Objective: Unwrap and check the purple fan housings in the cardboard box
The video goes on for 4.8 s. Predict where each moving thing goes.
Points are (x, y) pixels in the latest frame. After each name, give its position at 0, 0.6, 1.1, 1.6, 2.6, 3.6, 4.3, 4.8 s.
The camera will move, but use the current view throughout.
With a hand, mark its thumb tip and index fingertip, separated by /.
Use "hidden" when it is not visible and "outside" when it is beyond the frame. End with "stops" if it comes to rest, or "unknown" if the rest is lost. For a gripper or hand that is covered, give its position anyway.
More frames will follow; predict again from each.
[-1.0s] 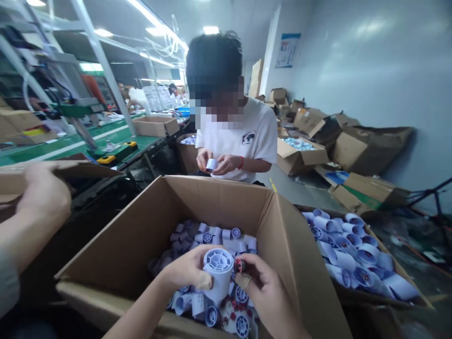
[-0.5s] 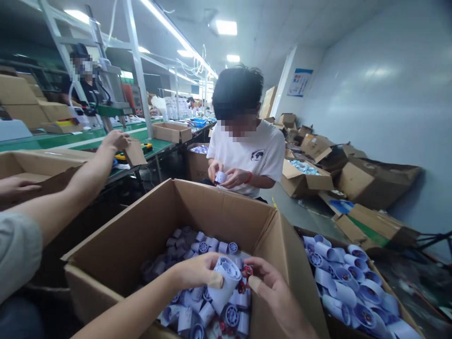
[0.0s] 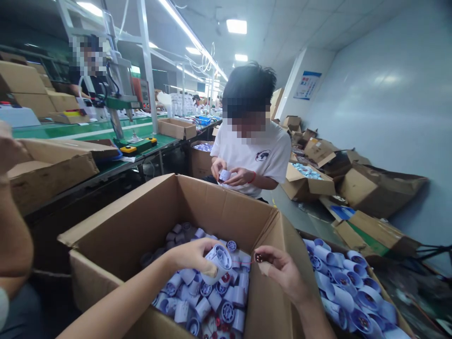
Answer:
purple cylindrical fan housing: (217, 263) (213, 252) (215, 271) (212, 237) (211, 238) (221, 244) (224, 251) (224, 253)
small red circuit board with wire: (259, 257) (251, 269) hidden hidden (257, 243) (229, 261) hidden hidden
left hand: (217, 279)/(227, 266) (212, 271)/(223, 254) (206, 290)/(226, 271) (210, 223)/(223, 237) (223, 251)/(215, 227) (223, 258)/(224, 229) (226, 262)/(230, 237) (228, 263)/(229, 239)
right hand: (259, 265)/(256, 253) (251, 270)/(246, 264) unknown

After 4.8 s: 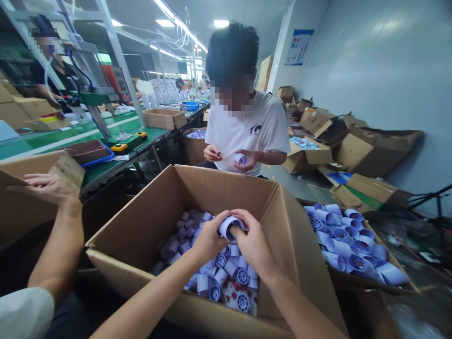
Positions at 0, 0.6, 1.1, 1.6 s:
left hand: (235, 236)/(234, 216) (222, 230)/(226, 214) (230, 232)/(223, 208) (231, 239)/(231, 230)
right hand: (232, 226)/(229, 214) (228, 227)/(224, 211) (237, 226)/(238, 206) (336, 215)/(333, 214)

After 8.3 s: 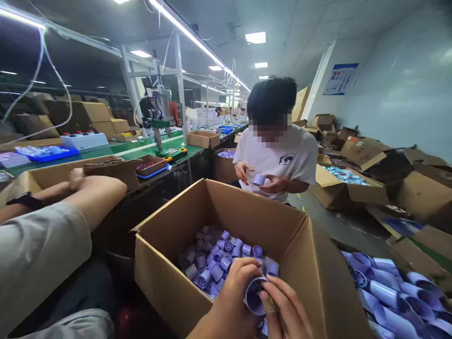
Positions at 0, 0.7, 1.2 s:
left hand: (264, 294)/(262, 276) (266, 302)/(269, 281) (254, 298)/(268, 282)
right hand: (262, 297)/(257, 286) (267, 292)/(265, 276) (257, 291)/(257, 265)

